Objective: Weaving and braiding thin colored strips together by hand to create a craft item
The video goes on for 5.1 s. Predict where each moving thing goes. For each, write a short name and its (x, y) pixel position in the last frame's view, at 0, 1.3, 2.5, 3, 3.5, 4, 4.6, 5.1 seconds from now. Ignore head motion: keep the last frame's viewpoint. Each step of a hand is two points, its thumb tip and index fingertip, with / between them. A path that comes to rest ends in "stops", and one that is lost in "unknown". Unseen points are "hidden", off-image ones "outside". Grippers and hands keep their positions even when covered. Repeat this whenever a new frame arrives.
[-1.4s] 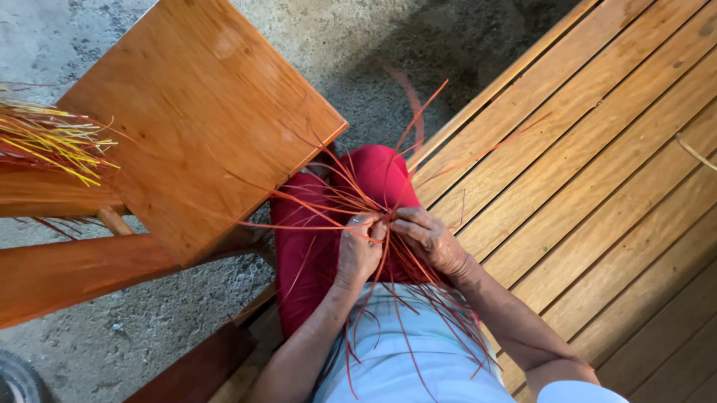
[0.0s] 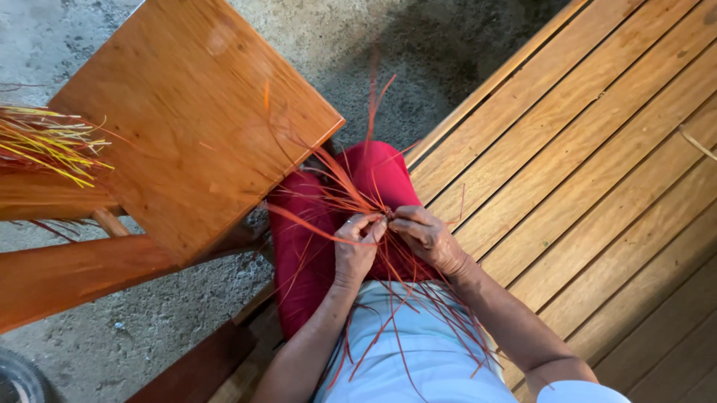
right hand: (399, 228)/(390, 224) (389, 221)/(382, 216) (414, 305)/(394, 288) (398, 225)/(384, 218) (399, 229)/(391, 222) (380, 263)/(385, 263) (401, 225)/(387, 215) (385, 224)/(381, 218)

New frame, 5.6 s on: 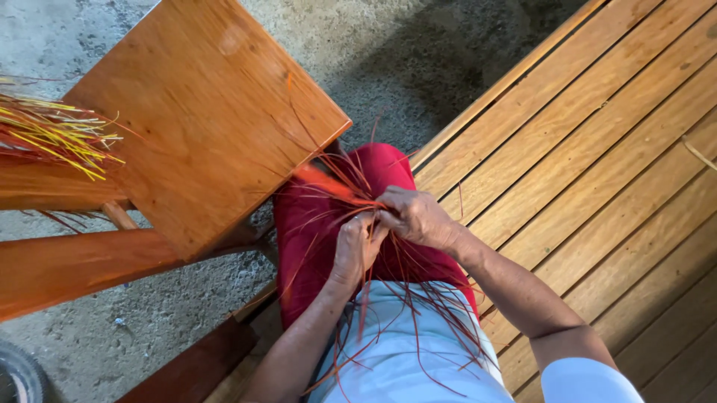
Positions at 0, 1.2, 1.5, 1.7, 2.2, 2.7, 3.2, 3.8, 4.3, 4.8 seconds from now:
red-orange woven strip bundle: (381, 210) (390, 217) (392, 221) (393, 220) (387, 220) (390, 219) (379, 219) stops
right hand: (377, 214)/(382, 213) (404, 231)/(395, 228) (406, 239)/(395, 234) (406, 236)/(394, 231) (401, 237)/(391, 232) (403, 240)/(391, 232) (397, 230)/(384, 220) (395, 233)/(382, 221) (388, 228)/(384, 221) (387, 225)/(381, 219)

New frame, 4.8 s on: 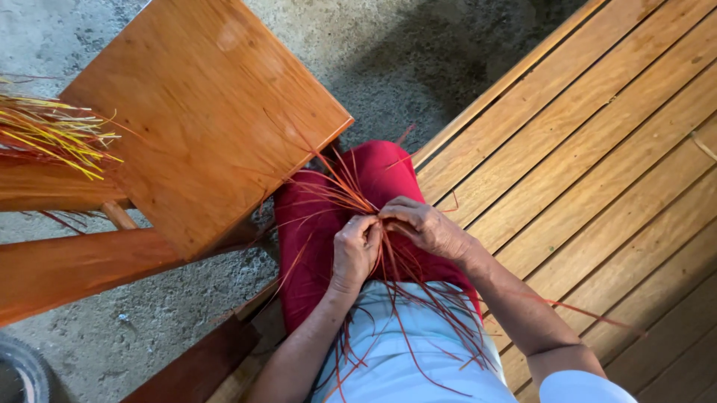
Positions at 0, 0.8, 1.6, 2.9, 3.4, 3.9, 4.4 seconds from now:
left hand: (378, 227)/(380, 223) (383, 222)/(385, 221) (385, 227)/(382, 223) (377, 211)/(375, 222) (383, 226)/(377, 224) (391, 228)/(385, 230) (389, 226)/(382, 226)
right hand: (388, 224)/(381, 219) (409, 239)/(389, 228) (388, 221)/(381, 215) (397, 268)/(384, 255) (516, 265)/(512, 272) (398, 231)/(382, 221) (397, 231)/(392, 233)

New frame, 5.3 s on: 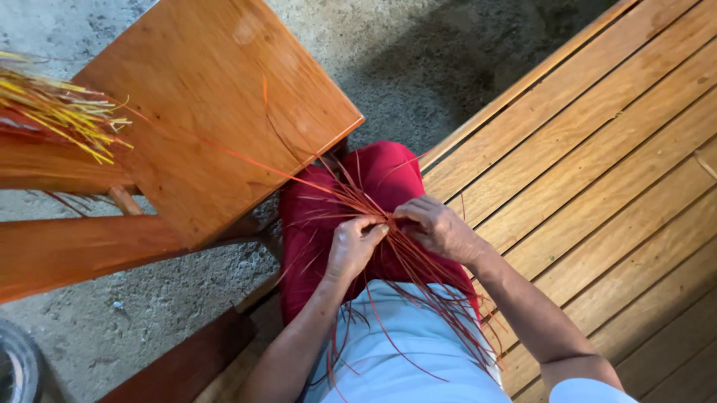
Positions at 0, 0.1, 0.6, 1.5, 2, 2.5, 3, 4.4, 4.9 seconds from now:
right hand: (403, 231)/(393, 218) (398, 230)/(389, 220) (388, 228)/(384, 223) (394, 224)/(392, 228) (397, 233)/(391, 236) (403, 235)/(386, 231) (391, 223)/(384, 218) (385, 224)/(379, 219) (406, 243)/(398, 240)

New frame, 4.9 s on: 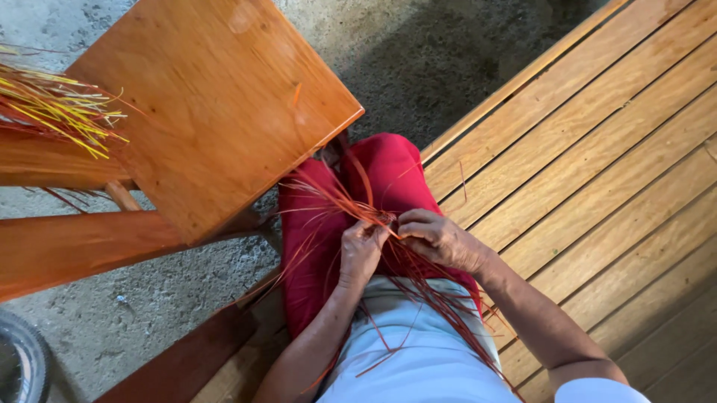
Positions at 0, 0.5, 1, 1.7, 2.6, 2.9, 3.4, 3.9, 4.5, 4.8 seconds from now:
right hand: (406, 239)/(398, 236) (444, 321)/(439, 322) (391, 222)/(386, 212) (381, 273)/(376, 262) (410, 305)/(391, 312) (399, 228)/(387, 220) (397, 226)/(388, 220) (388, 226)/(383, 224) (410, 242)/(395, 235) (403, 240)/(391, 236)

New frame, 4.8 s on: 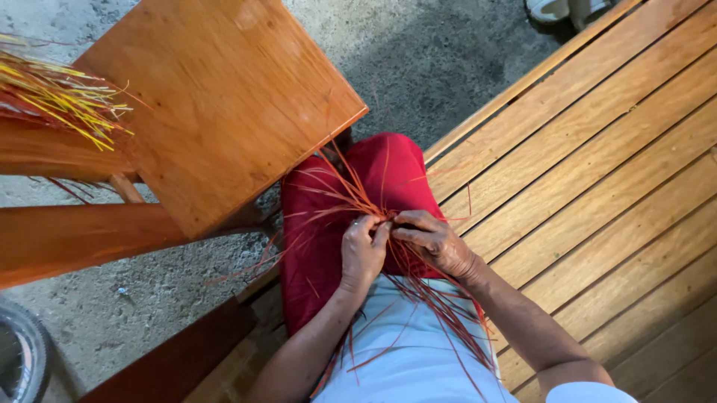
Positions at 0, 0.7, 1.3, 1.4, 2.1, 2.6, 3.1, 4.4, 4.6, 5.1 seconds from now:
right hand: (406, 238)/(394, 234) (393, 217)/(393, 215) (395, 220)/(391, 218) (396, 220)/(390, 218) (396, 223)/(395, 225) (408, 226)/(400, 225) (397, 216)/(390, 215) (398, 218)/(389, 215) (398, 216)/(388, 214) (399, 223)/(392, 215)

